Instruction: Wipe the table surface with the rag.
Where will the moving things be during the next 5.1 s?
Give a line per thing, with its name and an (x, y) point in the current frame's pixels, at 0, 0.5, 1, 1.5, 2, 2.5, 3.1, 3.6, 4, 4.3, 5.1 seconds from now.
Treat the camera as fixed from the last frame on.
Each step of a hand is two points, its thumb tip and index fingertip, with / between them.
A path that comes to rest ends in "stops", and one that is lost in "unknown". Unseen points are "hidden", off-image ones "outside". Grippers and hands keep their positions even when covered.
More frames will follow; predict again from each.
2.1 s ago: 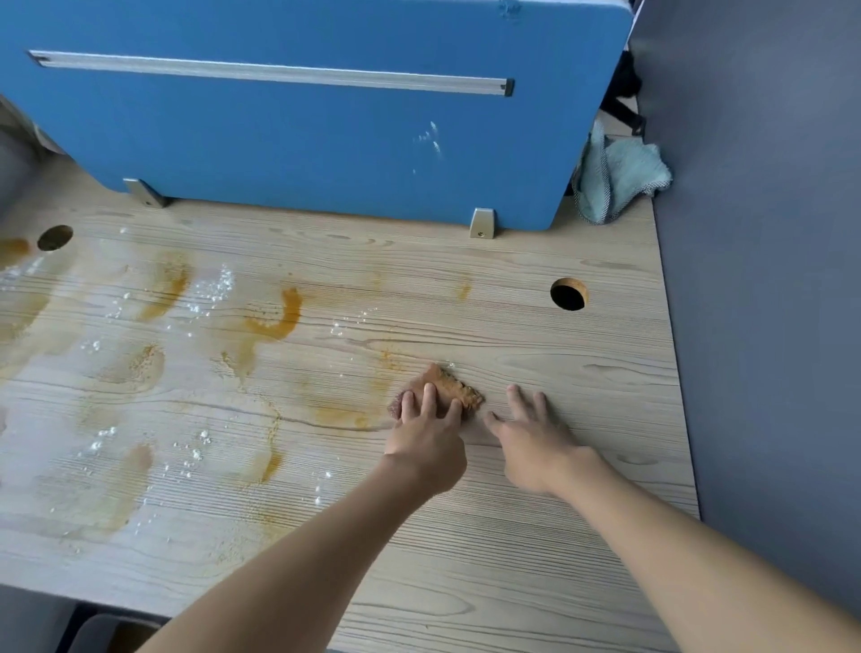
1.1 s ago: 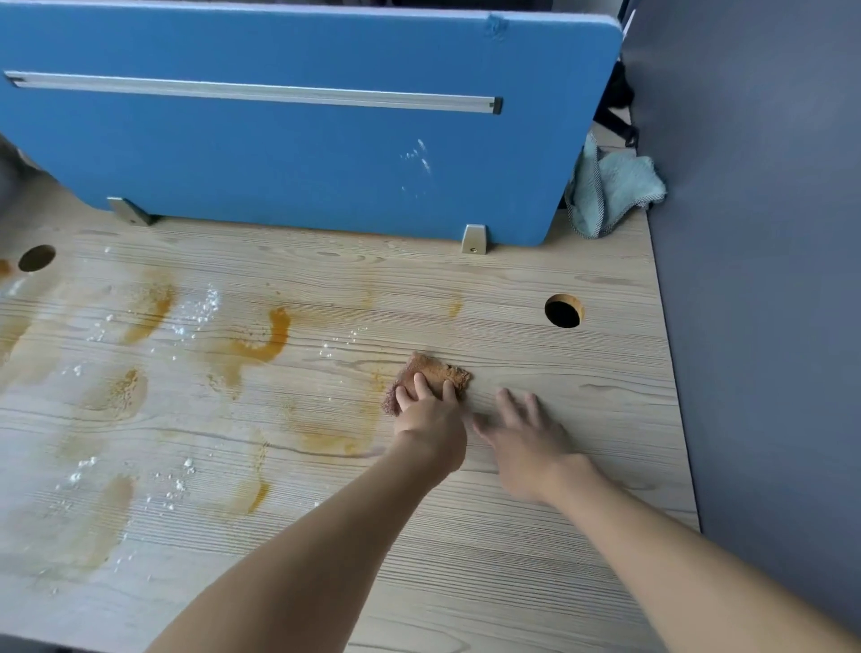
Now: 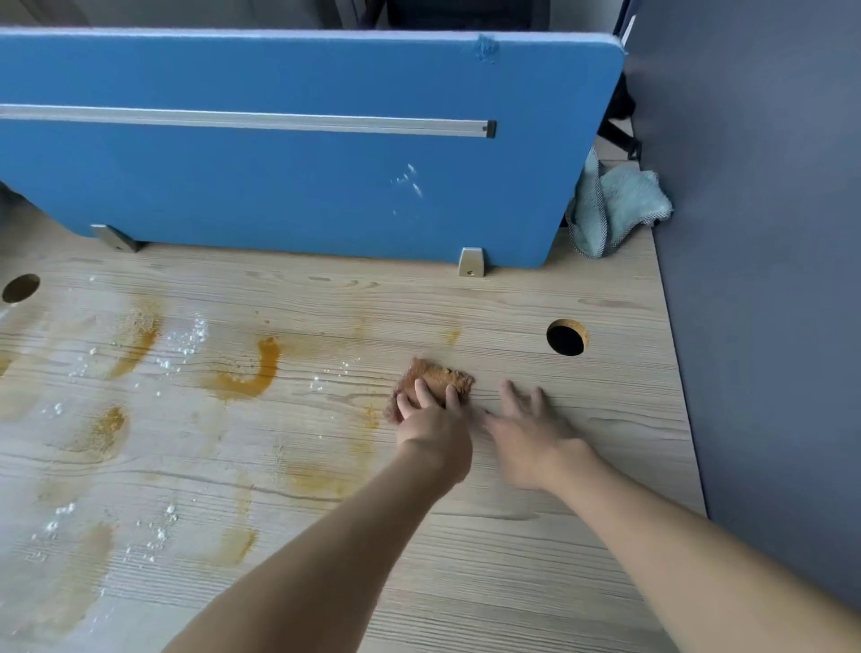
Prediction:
small brown rag: (429, 388) (432, 372) (433, 345) (451, 339) (452, 313) (458, 291) (400, 298) (394, 321) (385, 319) (374, 323) (371, 363)
left hand: (443, 440)/(447, 382) (442, 410)/(448, 360) (449, 390)/(453, 337) (469, 377)/(471, 329) (472, 352)/(472, 302) (466, 318)/(474, 278) (400, 330)/(418, 286) (402, 361)/(413, 308) (393, 361)/(403, 311) (375, 363)/(391, 313) (372, 403)/(388, 352)
right hand: (513, 442)/(472, 409) (519, 430)/(476, 382) (535, 409)/(486, 368) (532, 413)/(487, 365) (529, 417)/(490, 368) (538, 409)/(488, 367) (488, 407)/(457, 367) (494, 405)/(455, 368) (494, 405)/(452, 365) (470, 431)/(432, 390) (468, 433)/(426, 393)

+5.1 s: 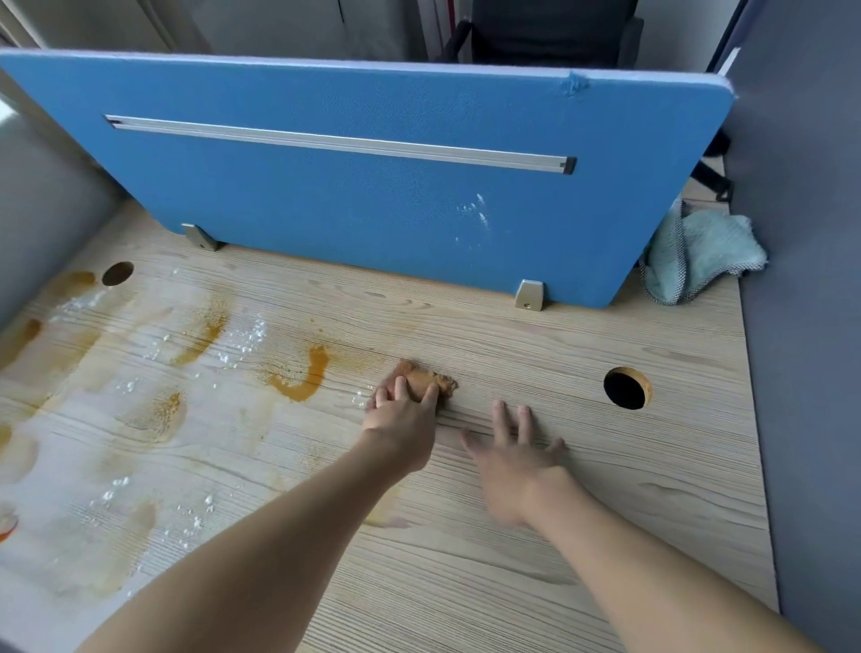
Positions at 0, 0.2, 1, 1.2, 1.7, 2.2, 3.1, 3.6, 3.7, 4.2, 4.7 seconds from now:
small brown rag: (414, 386) (412, 403) (387, 444) (395, 466) (378, 482) (368, 492) (350, 527) (348, 573) (345, 587) (326, 596) (311, 630)
left hand: (411, 428)/(433, 377) (415, 451)/(435, 393) (392, 497)/(408, 429) (397, 531)/(416, 456) (385, 541)/(401, 469) (384, 555)/(395, 481) (367, 596)/(379, 515) (361, 641)/(374, 554) outside/(373, 568) outside/(353, 577) outside/(336, 605)
right hand: (507, 477)/(467, 427) (498, 518)/(462, 455) (502, 537)/(455, 468) (503, 533)/(451, 467) (480, 564)/(433, 500) (472, 612)/(427, 538) (467, 649)/(406, 579) outside/(395, 616) outside/(397, 617) outside/(396, 617) outside/(396, 618)

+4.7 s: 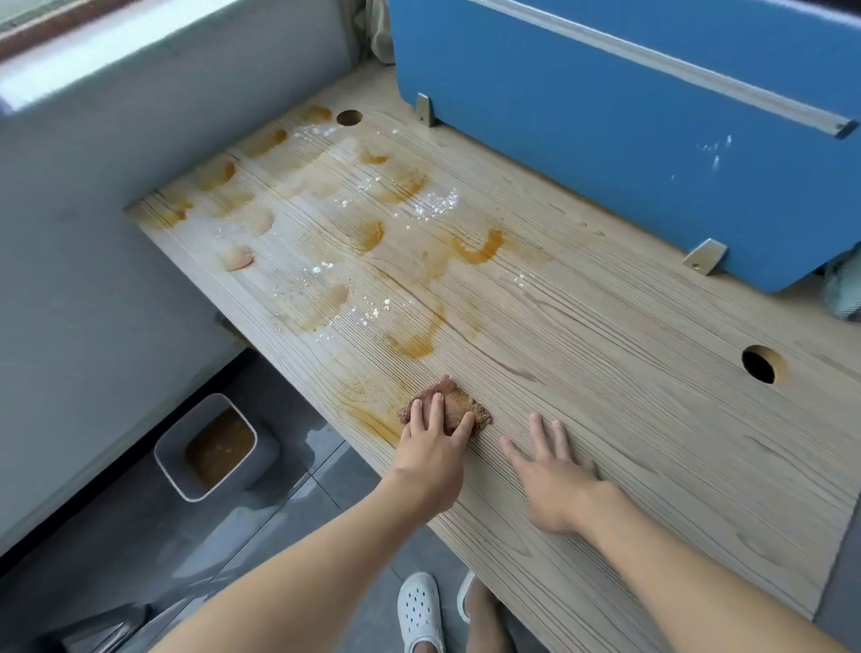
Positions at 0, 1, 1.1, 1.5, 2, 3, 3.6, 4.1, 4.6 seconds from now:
small brown rag: (447, 409) (406, 463) (402, 466) (397, 461) (411, 445) (390, 450) (410, 471) (401, 438) (375, 410)
left hand: (440, 460)/(468, 403) (387, 484)/(409, 431) (363, 458)/(349, 415) (369, 449)/(367, 456) (409, 427)/(408, 417) (352, 437)/(369, 403) (409, 452)/(427, 456) (421, 485)/(432, 431) (402, 446)/(403, 403)
right hand: (548, 493)/(506, 433) (503, 482)/(489, 442) (462, 472)/(460, 429) (416, 464)/(427, 445) (408, 435)/(397, 445) (417, 425)/(404, 422) (414, 446)/(419, 398) (462, 484)/(456, 420) (469, 491)/(460, 423)

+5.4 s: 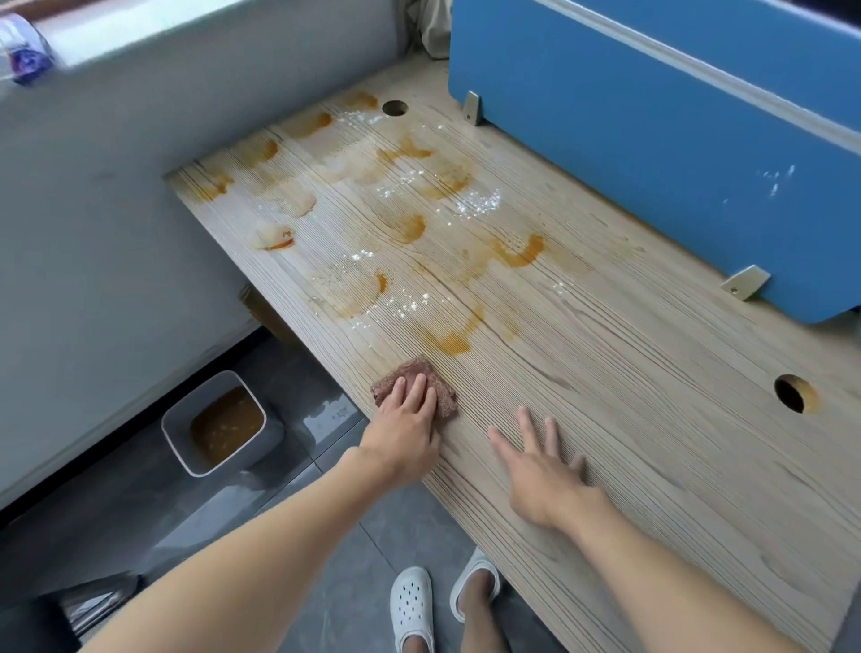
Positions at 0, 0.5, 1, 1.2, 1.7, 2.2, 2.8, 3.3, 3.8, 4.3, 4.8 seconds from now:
small brown rag: (414, 389) (427, 397) (438, 382) (441, 361) (453, 354) (462, 346) (474, 338) (483, 345) (492, 322) (502, 310) (520, 313)
left hand: (436, 425)/(430, 380) (445, 450)/(449, 395) (453, 428)/(459, 379) (463, 405)/(462, 360) (458, 402)/(466, 356) (454, 381)/(478, 347) (476, 376)/(492, 346) (481, 379)/(497, 352) (485, 357)/(507, 326) (504, 348)/(520, 315) (521, 351)/(534, 320)
right hand: (542, 485)/(493, 422) (543, 478)/(490, 423) (552, 447)/(505, 398) (553, 453)/(510, 389) (524, 445)/(493, 387) (515, 445)/(484, 387) (546, 436)/(515, 376) (542, 436)/(514, 379) (546, 436)/(513, 373) (570, 415)/(549, 359) (568, 415)/(547, 360)

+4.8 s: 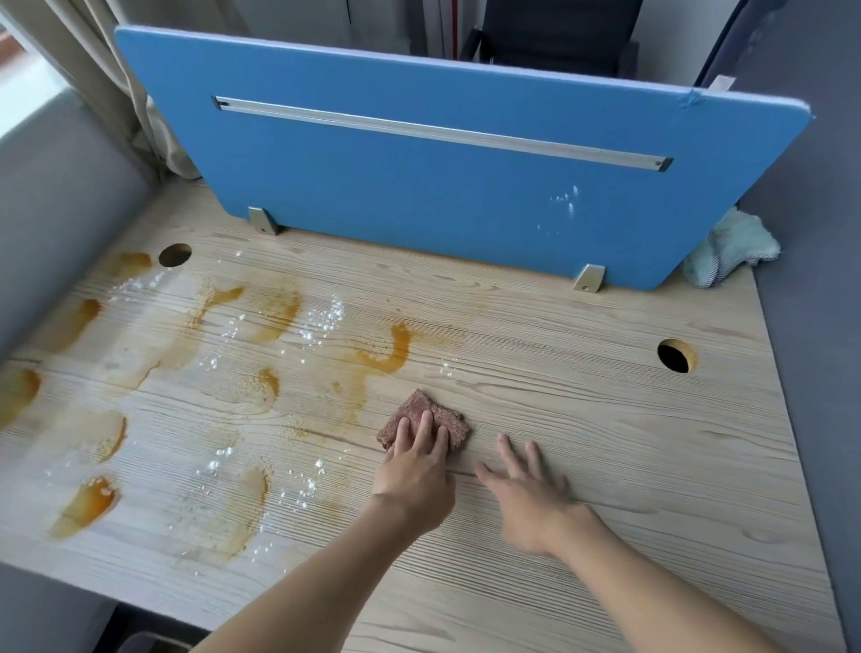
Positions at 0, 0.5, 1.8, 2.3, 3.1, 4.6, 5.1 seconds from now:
small brown rag: (424, 424) (419, 404) (436, 370) (449, 361) (448, 321) (471, 282) (438, 280)
left hand: (447, 468)/(441, 421) (442, 441)/(436, 397) (463, 400)/(455, 365) (471, 389)/(465, 355) (469, 343)/(462, 315) (479, 310)/(485, 274) (443, 311)/(451, 273)
right hand: (526, 512)/(475, 456) (525, 474)/(478, 423) (541, 432)/(488, 391) (542, 424)/(486, 388) (540, 399)/(492, 362) stops

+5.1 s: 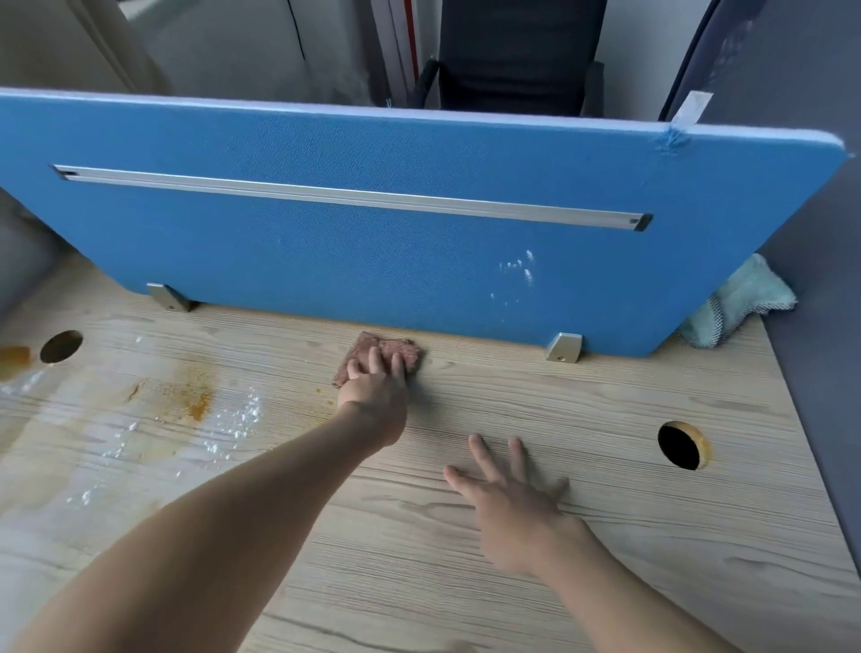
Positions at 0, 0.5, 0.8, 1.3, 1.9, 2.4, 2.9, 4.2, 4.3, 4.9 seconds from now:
small brown rag: (378, 359) (353, 387) (346, 398) (350, 450) (330, 446) (329, 484) (317, 523) (273, 573) (272, 578) (264, 628)
left hand: (386, 399)/(395, 349) (361, 425)/(371, 375) (359, 441)/(366, 387) (354, 500)/(369, 435) (334, 494)/(348, 430) (335, 540)/(351, 469) (319, 592)/(340, 511) (289, 644)/(292, 554) (299, 652)/(295, 562) outside/(287, 603)
right hand: (509, 520)/(445, 460) (467, 556)/(403, 494) (463, 546)/(400, 493) (452, 548)/(398, 496) (425, 599)/(382, 533) (429, 600)/(380, 536) (421, 645)/(370, 574) outside/(345, 622) outside/(343, 628) outside/(339, 643)

